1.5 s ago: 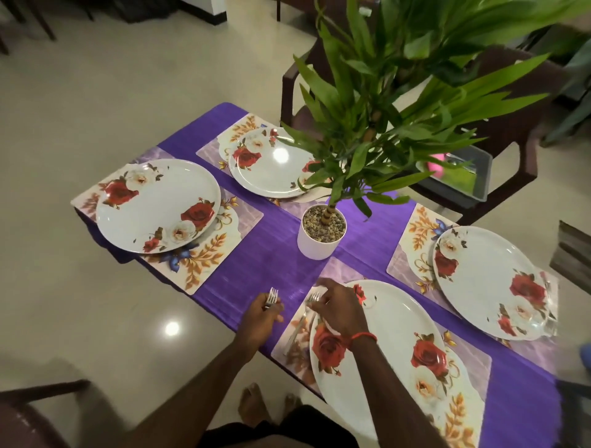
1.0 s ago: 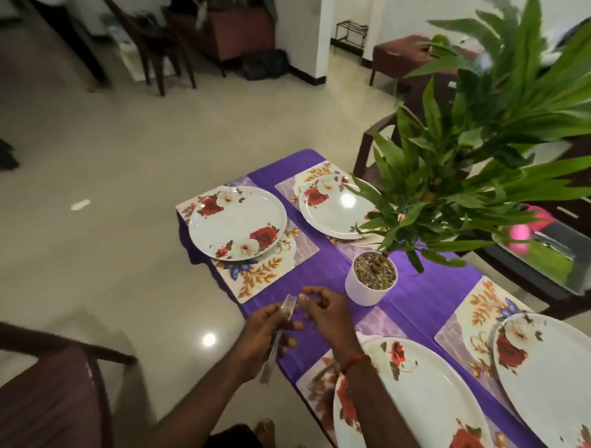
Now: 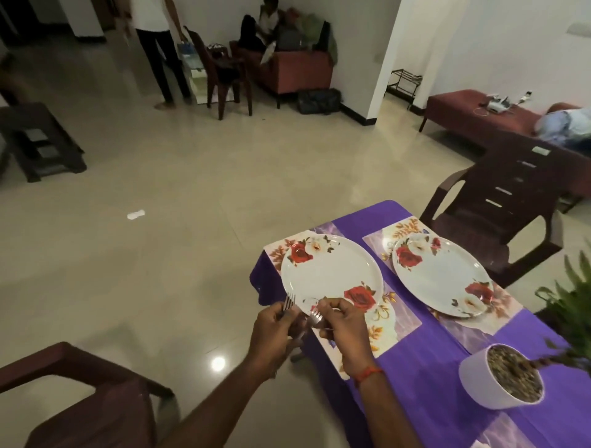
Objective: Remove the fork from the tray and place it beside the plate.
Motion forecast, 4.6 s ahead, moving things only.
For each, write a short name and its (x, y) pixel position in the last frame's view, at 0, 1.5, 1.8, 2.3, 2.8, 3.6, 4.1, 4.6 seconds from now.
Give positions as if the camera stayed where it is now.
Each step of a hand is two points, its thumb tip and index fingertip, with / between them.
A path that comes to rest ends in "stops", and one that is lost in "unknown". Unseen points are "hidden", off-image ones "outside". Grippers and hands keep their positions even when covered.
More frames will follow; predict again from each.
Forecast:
steel fork: (310, 323) (299, 233) (298, 237) (300, 235) (295, 233) (295, 233) (295, 233) hidden
steel fork: (287, 307) (274, 235) (272, 236) (277, 236) (267, 211) (245, 160) (268, 136) (294, 129)
left hand: (296, 306)/(303, 310) (288, 242)/(284, 240) (285, 241)/(281, 241) (288, 240)/(283, 242) (263, 210)/(269, 217) (244, 161)/(243, 167) (266, 138)/(265, 142) (292, 129)/(291, 130)
right hand: (321, 302)/(317, 303) (302, 232)/(311, 227) (300, 232)/(309, 231) (304, 227)/(311, 229) (288, 201)/(291, 202) (252, 151)/(252, 154) (274, 132)/(275, 132) (300, 124)/(299, 127)

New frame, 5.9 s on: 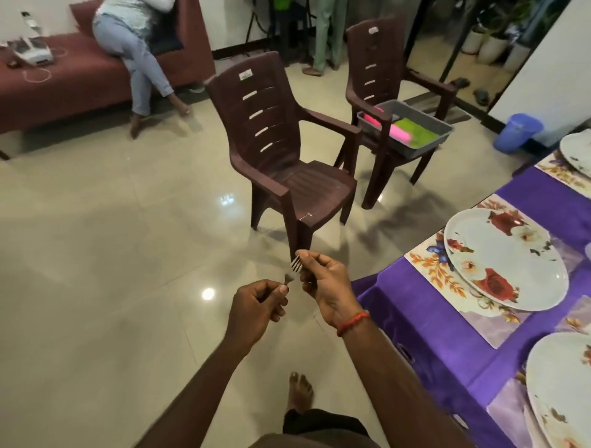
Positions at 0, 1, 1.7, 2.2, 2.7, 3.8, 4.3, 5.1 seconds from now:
steel fork: (291, 274) (319, 150) (415, 132) (454, 148) (494, 145) (549, 153) (544, 195) (539, 207)
left hand: (282, 287)/(286, 292) (314, 174)/(313, 179) (399, 155)/(390, 161) (436, 166)/(424, 169) (475, 164)/(461, 164) (529, 173)/(518, 168) (513, 201)/(514, 204) (506, 209)/(509, 211)
right hand: (299, 255)/(296, 257) (328, 159)/(325, 167) (415, 144)/(417, 145) (442, 164)/(460, 164) (494, 167)/(500, 165) (541, 174)/(553, 179) (553, 216)/(556, 221) (557, 232)/(560, 239)

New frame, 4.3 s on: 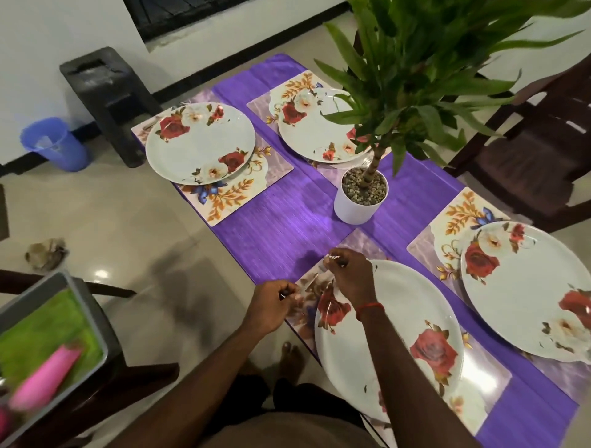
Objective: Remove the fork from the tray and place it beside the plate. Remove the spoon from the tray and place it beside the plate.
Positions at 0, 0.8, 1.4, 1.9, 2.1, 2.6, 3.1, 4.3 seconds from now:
steel fork: (314, 276) (318, 276) (318, 274) (317, 274) (318, 272) (317, 274) (319, 272) (284, 289)
left hand: (297, 295)/(298, 290) (298, 295)/(299, 290) (306, 290)/(303, 286) (306, 290)/(302, 288) (307, 290)/(303, 288) (305, 290)/(302, 287) (307, 288)/(303, 285) (164, 287)/(142, 261)
right hand: (326, 259)/(328, 254) (341, 256)/(344, 251) (342, 290)/(360, 264) (337, 287)/(351, 268) (337, 286)/(348, 264) (335, 286)/(346, 260) (333, 281)/(347, 258) (158, 273)/(161, 246)

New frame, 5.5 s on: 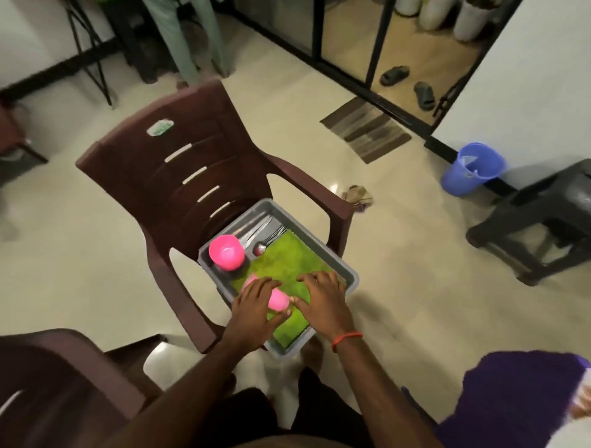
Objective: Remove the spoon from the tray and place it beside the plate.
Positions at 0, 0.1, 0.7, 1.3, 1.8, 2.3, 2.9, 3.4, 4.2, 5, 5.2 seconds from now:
bunch of steel spoons: (269, 241) (269, 241) (269, 241) (268, 241) (263, 247) (258, 235) (286, 233) (345, 305) (429, 439) outside outside
left hand: (290, 310)/(281, 285) (290, 304)/(279, 280) (271, 273)/(258, 259) (262, 260)/(253, 252) (260, 262)/(252, 253) (262, 248)/(256, 247) (287, 236)/(283, 222) (346, 297)/(357, 274) (458, 438)/(472, 433) outside outside
right hand: (291, 298)/(298, 279) (291, 294)/(296, 275) (273, 266)/(275, 253) (256, 247)/(252, 247) (261, 247)/(251, 246) (261, 237)/(250, 222) (288, 242)/(285, 218) (340, 294)/(350, 271) outside/(493, 444) outside outside

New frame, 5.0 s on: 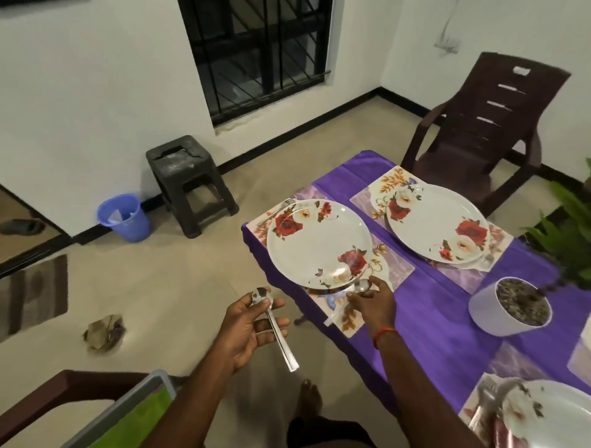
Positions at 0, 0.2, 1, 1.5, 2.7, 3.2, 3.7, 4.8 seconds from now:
bunch of steel spoons: (274, 328) (281, 310) (307, 288) (294, 272) (216, 164) (224, 140) (241, 114) (313, 99)
left hand: (268, 303)/(272, 295) (276, 285)/(279, 279) (306, 264)/(309, 260) (293, 249)/(295, 247) (220, 149)/(225, 148) (228, 120)/(233, 128) (249, 98)/(253, 105) (326, 85)/(325, 90)
right hand: (348, 298)/(367, 281) (355, 298)/(374, 284) (359, 285)/(373, 276) (370, 271)/(392, 262) (220, 148)/(222, 144) (233, 126)/(233, 121) (253, 103)/(255, 98) (330, 88)/(334, 90)

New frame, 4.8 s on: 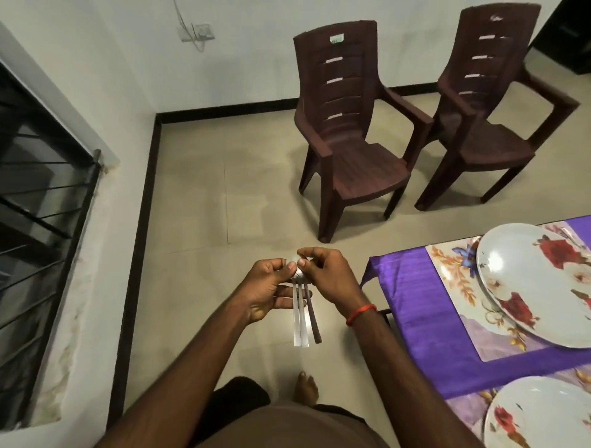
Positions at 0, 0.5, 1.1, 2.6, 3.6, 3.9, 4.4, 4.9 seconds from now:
bunch of steel spoons: (301, 303) (311, 223) (341, 195) (431, 162) (457, 229) (460, 233) (463, 234) (475, 228)
steel spoon: hidden hidden (353, 188) (461, 156) (478, 262) stops
left hand: (296, 265)/(302, 274) (312, 194)/(317, 201) (351, 165)/(360, 176) (448, 173)/(450, 171) (453, 243)/(462, 242) (451, 247)/(459, 243) (449, 248)/(460, 240) (484, 229)/(471, 232)
right hand: (300, 260)/(298, 251) (317, 191)/(318, 187) (365, 168)/(363, 167) (475, 177)/(484, 182) (478, 290)/(488, 305) (475, 294)/(483, 306) (474, 292)/(483, 302) (521, 301)/(527, 310)

